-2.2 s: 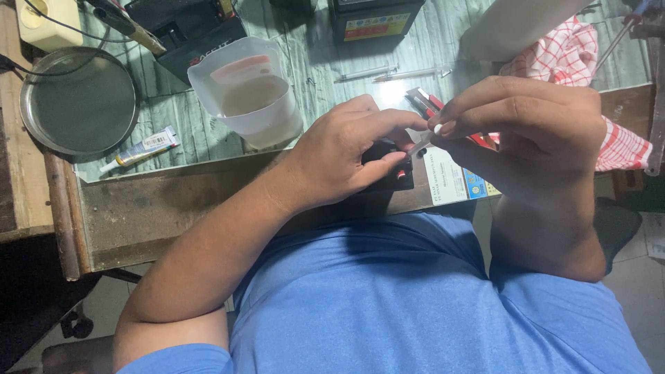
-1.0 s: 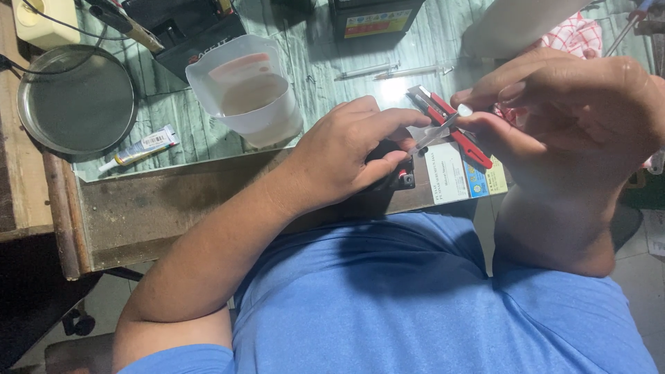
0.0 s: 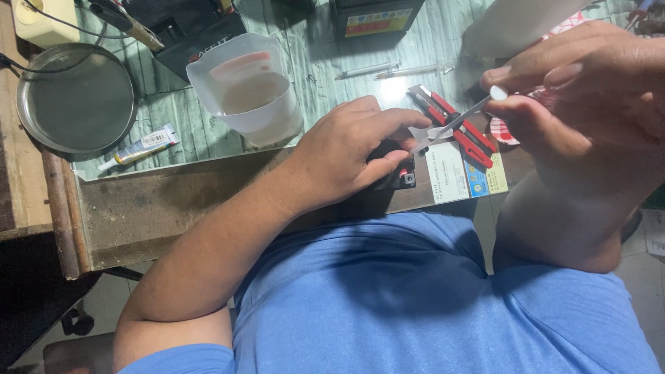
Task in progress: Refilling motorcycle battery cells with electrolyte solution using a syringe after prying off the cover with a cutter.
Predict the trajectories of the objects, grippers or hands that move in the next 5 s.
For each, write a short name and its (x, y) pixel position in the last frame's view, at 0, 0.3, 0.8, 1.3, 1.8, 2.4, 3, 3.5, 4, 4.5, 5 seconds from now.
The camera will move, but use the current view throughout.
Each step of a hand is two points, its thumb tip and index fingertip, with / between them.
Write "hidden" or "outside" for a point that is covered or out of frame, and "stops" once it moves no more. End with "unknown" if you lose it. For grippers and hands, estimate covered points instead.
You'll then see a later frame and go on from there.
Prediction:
clear syringe with white plunger: (447, 128) (450, 127) (445, 125) (436, 120) (428, 128) (479, 97) (137, 6) outside (377, 85) (400, 86) (400, 86)
thin syringe with brownish tip: (414, 71) (414, 71) (414, 71) (414, 71) (414, 71) (414, 71) (414, 71) (414, 71) (414, 71) (407, 66) (429, 43)
short clear syringe: (368, 71) (368, 71) (368, 71) (368, 71) (368, 71) (368, 71) (368, 71) (368, 71) (368, 71) (371, 65) (368, 38)
left hand: (406, 157)/(426, 125) (406, 156)/(425, 124) (404, 155)/(429, 118) (384, 147)/(423, 104) (374, 143)/(420, 100) (382, 170)/(388, 164) (339, 207)/(345, 211) (328, 194)/(335, 199) (337, 195)/(344, 191) stops
right hand: (492, 89)/(554, 76) (499, 84)/(549, 82) (496, 108)/(523, 78) (431, 142)/(518, 74) (429, 142)/(516, 55) (524, 85)/(525, 65) (267, 18)/outside outside (415, 59)/(431, 49) (435, 95)/(428, 78) (456, 60)/(448, 45)

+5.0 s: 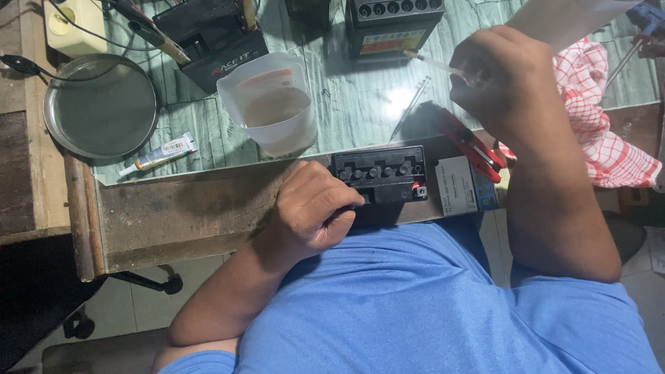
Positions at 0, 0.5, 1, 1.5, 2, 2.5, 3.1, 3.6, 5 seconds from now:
thin syringe with brownish tip: (439, 64) (467, 144) (473, 149) (454, 158) (428, 162) (436, 165) (464, 158) (460, 159) (442, 164)
left hand: (355, 208)/(358, 202) (362, 208)/(365, 200) (366, 206)/(368, 198) (375, 201)/(378, 197) (423, 174)/(427, 141) (411, 171)/(426, 132) (411, 174)/(424, 135) (377, 158)/(403, 118) (429, 173)/(437, 160)
right hand: (465, 80)/(457, 67) (491, 156)/(503, 119) (480, 149)/(485, 133) (468, 162)/(458, 147) (423, 175)/(435, 157) (437, 164)/(453, 152) (482, 136)/(517, 113) (436, 164)/(493, 105) (440, 165)/(458, 146)

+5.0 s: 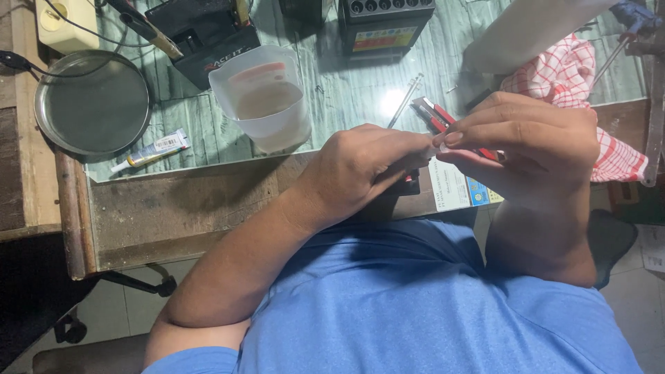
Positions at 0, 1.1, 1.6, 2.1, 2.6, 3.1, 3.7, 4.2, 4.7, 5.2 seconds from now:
thin syringe with brownish tip: (436, 148) (434, 150) (439, 152) (433, 148) (459, 134) (390, 100) (354, 96) stops
red utility cutter: (443, 118) (443, 118) (443, 118) (443, 118) (443, 118) (443, 118) (447, 115) (613, 101) (640, 77) (641, 79)
red and white checkered cloth: (563, 83) (563, 83) (563, 83) (563, 83) (563, 83) (563, 83) (563, 83) (563, 83) (563, 83) (636, 68)
left hand: (424, 164)/(432, 152) (422, 167)/(432, 150) (425, 164)/(434, 151) (423, 164)/(433, 149) (409, 155)/(417, 141) (386, 171)/(381, 176) (378, 185)/(372, 191) (400, 229)/(393, 221) (361, 189)/(355, 160) (368, 196)/(359, 166)
right hand: (435, 156)/(452, 137) (437, 158)/(445, 153) (446, 156)/(461, 153) (438, 153)/(463, 155) (500, 105)/(540, 109) (423, 65)/(414, 57) (441, 152)/(453, 139) (566, 119)/(566, 93) (608, 89)/(643, 71) (600, 115)/(599, 98)

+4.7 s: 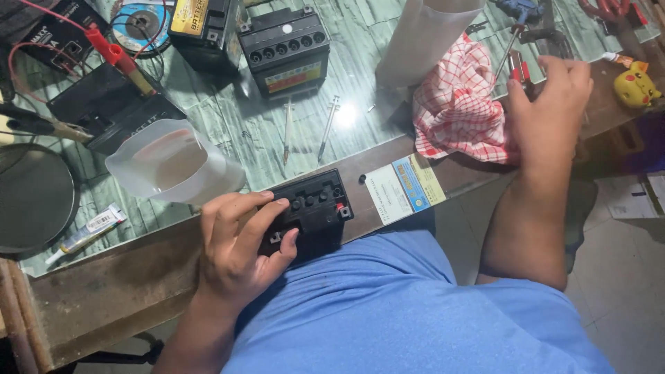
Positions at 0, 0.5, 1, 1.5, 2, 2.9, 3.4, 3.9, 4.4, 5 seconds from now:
clear syringe with white plunger: (328, 127) (328, 127) (328, 127) (328, 127) (328, 127) (328, 127) (281, 132) (279, 131) (374, 119) (376, 162)
red utility cutter: (519, 75) (488, 94) stops
red and white checkered cloth: (462, 106) (482, 87) (425, 101) stops
flat black battery cover: hidden (421, 127) (425, 132) (401, 130) (321, 134) (303, 144) stops
left hand: (295, 227)/(282, 202) (304, 233)/(289, 206) (303, 230)/(290, 205) (302, 232)/(288, 206) (299, 234)/(287, 208) (301, 237)/(295, 211) (298, 237)/(286, 204) (288, 246)/(262, 208) (285, 258)/(265, 233) (282, 197)/(306, 170)
right hand: (515, 81)/(539, 60) (507, 108)/(502, 93) (424, 154)/(432, 129) (419, 149)/(421, 140) (363, 162)/(338, 145) (352, 140)/(342, 133) (306, 111)/(308, 116) (302, 118)/(303, 118) (355, 129)/(353, 120) (366, 159)/(386, 130)

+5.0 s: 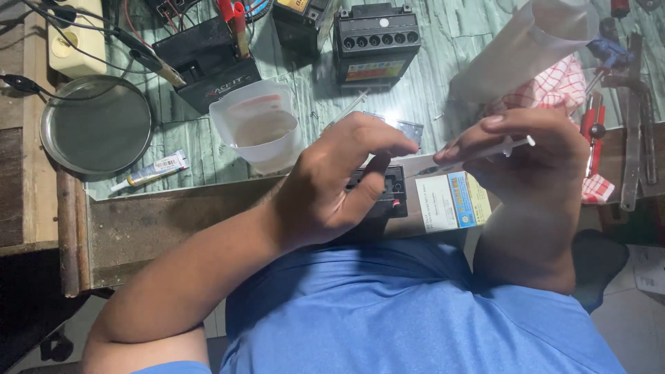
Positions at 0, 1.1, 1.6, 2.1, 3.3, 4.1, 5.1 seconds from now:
clear syringe with white plunger: (473, 158) (424, 170) (427, 175) (433, 169) (451, 160) (435, 159) (505, 95)
left hand: (383, 169)/(408, 149) (411, 184)/(415, 167) (411, 187)/(415, 164) (407, 185)/(411, 164) (408, 187)/(411, 164) (389, 184)/(413, 147) (377, 213)/(372, 222)
right hand: (456, 154)/(489, 130) (419, 178)/(429, 154) (434, 173)/(446, 158) (434, 154)/(467, 150) (493, 137)/(543, 130) (435, 182)/(495, 135) (582, 88)/(566, 58)

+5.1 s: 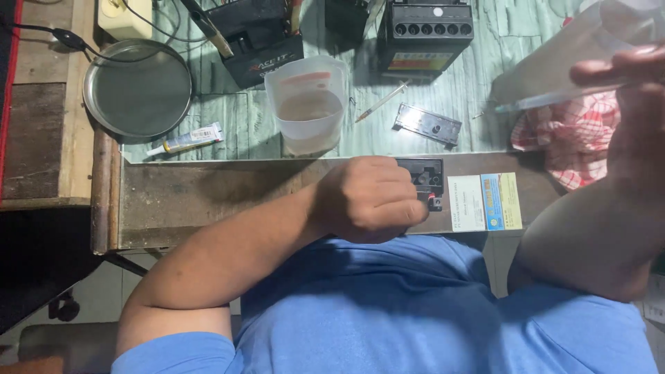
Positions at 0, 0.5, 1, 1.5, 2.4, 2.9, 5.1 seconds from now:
clear syringe with white plunger: (561, 97) (343, 25) (453, 7) (528, 79) (614, 161) (497, 171) hidden
small translucent measuring cup: (308, 106) (308, 106) (308, 106) (308, 106) (308, 106) (312, 105) (203, 111)
left hand: (421, 203)/(411, 212) (417, 200)/(417, 210) (423, 218)/(411, 220) (436, 227)/(430, 202) (339, 160)/(298, 144) (335, 145)/(284, 68) (182, 160)/(91, 157)
right hand: (642, 97)/(630, 65) (339, 45)/outside (534, 43)/(577, 2) outside (558, 188)/(604, 117) (468, 196)/(468, 137) outside

